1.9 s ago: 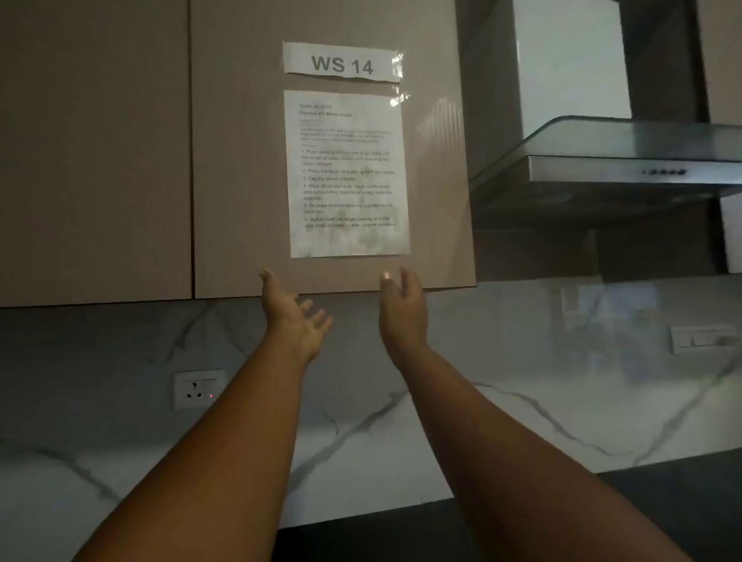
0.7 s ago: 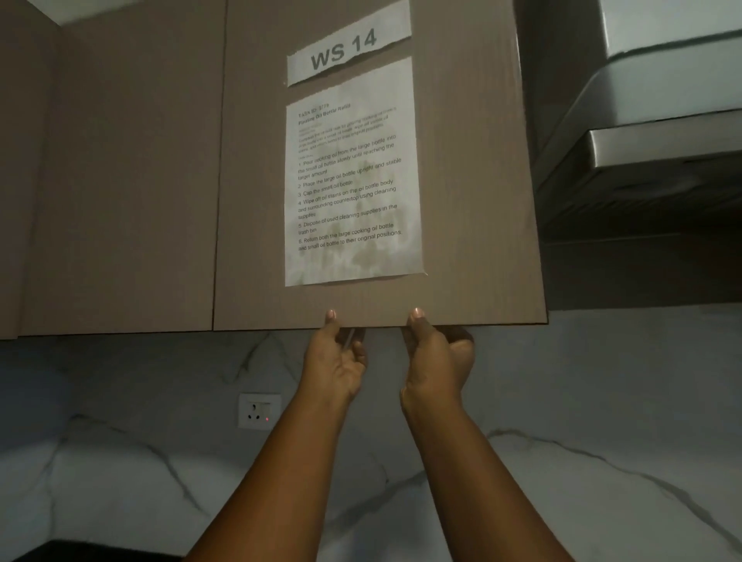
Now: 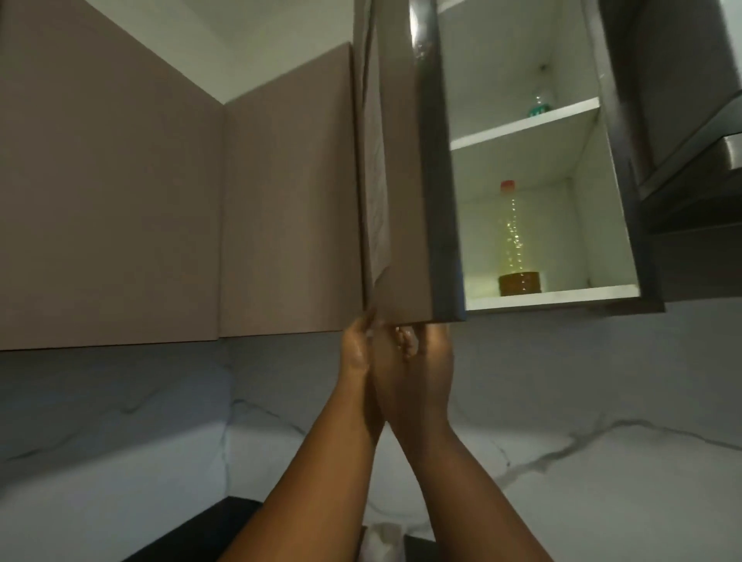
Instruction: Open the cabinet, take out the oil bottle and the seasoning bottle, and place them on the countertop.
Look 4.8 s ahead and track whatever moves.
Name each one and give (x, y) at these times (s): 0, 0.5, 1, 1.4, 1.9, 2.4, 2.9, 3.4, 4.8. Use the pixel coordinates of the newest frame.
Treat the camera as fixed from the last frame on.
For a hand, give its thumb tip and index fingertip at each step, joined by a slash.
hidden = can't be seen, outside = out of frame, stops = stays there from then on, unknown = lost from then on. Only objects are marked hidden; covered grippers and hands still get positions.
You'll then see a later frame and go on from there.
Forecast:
brown cabinet door with white inner face: (408, 162) (243, 150) (315, 178) (357, 183) (383, 195) stops
large clear plastic oil bottle: (515, 246) (515, 246) (515, 246) (515, 246) (515, 246) (515, 246) (515, 246) (515, 246) (504, 228)
red bottle cap: (508, 185) (508, 185) (508, 185) (508, 185) (508, 185) (508, 185) (508, 185) (508, 185) (494, 145)
right hand: (378, 318)/(391, 300) (223, 339)/(239, 279) (249, 342)/(251, 294) (263, 348)/(290, 291) (305, 351)/(312, 303) (448, 296)/(451, 258) (494, 276)/(513, 243) (487, 272)/(543, 238) (484, 272)/(507, 252)

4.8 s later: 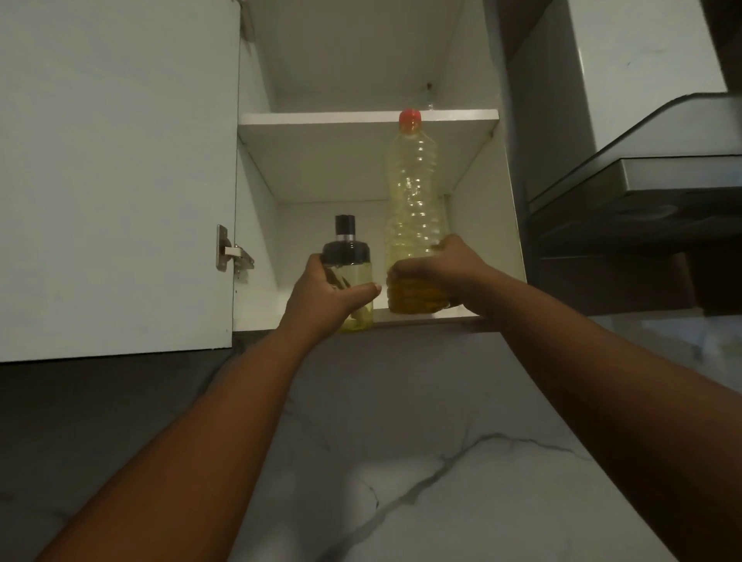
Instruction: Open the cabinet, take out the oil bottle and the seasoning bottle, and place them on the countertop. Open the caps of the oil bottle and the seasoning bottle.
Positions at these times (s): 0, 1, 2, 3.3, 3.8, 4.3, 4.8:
large clear plastic oil bottle: (415, 220) (539, 561) outside outside outside stops
small glass seasoning bottle: (349, 287) outside outside outside stops
red bottle cap: (409, 118) (519, 409) outside outside outside outside outside
black seasoning bottle lid: (345, 232) outside outside outside stops
left hand: (379, 286)/(345, 254) outside outside outside outside outside outside
right hand: (392, 271)/(415, 251) outside outside outside outside outside outside

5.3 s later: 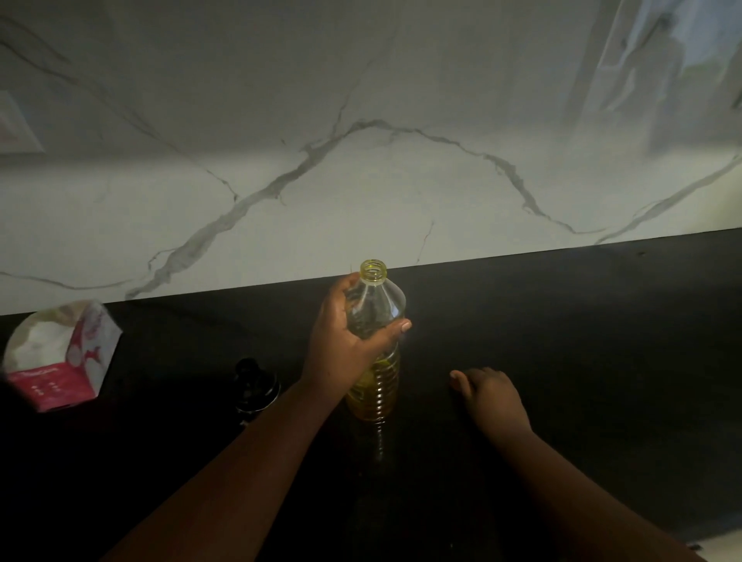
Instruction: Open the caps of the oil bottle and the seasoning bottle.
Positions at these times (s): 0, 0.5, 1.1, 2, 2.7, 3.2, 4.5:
small glass seasoning bottle: (257, 397) (257, 397) (257, 397) (254, 420) (255, 404) stops
black seasoning bottle lid: (249, 372) (249, 372) (249, 372) (240, 384) (393, 415) (490, 418) hidden
left hand: (407, 320)/(365, 277) (406, 324)/(364, 275) (237, 343)/(215, 304) (270, 405)/(262, 367) (347, 415)/(315, 326) (422, 498)/(414, 429) (357, 400)/(340, 387)
right hand: (456, 374)/(456, 377) (470, 354)/(469, 371) (332, 265)/(333, 276) (248, 374)/(249, 362) (392, 426)/(388, 385) (471, 435)/(498, 386) (386, 372)/(403, 309)

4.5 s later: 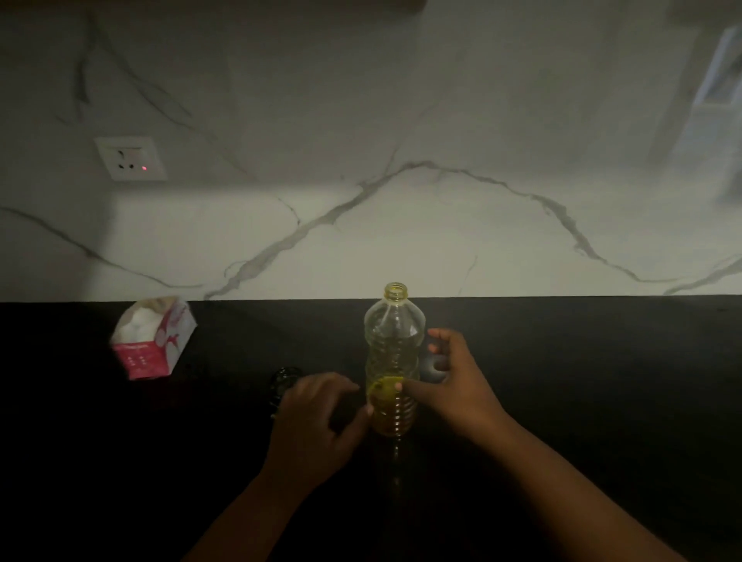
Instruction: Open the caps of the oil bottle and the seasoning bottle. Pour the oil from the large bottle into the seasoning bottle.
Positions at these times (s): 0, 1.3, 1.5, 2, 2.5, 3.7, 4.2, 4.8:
large clear plastic oil bottle: (394, 362) (320, 366) (304, 370) (310, 364) (337, 370) (347, 367) stops
small glass seasoning bottle: (285, 390) (230, 402) (214, 405) (229, 403) (247, 405) stops
left hand: (369, 406)/(357, 392) (257, 412)/(242, 371) (240, 419)/(233, 377) (257, 418)/(250, 373) (272, 418)/(263, 373) (274, 419)/(265, 373) (271, 404)/(265, 364) (272, 398)/(269, 367)
right hand: (398, 385)/(423, 331) (287, 370)/(318, 321) (272, 381)/(293, 327) (288, 393)/(287, 339) (313, 401)/(311, 346) (322, 394)/(315, 342) stops

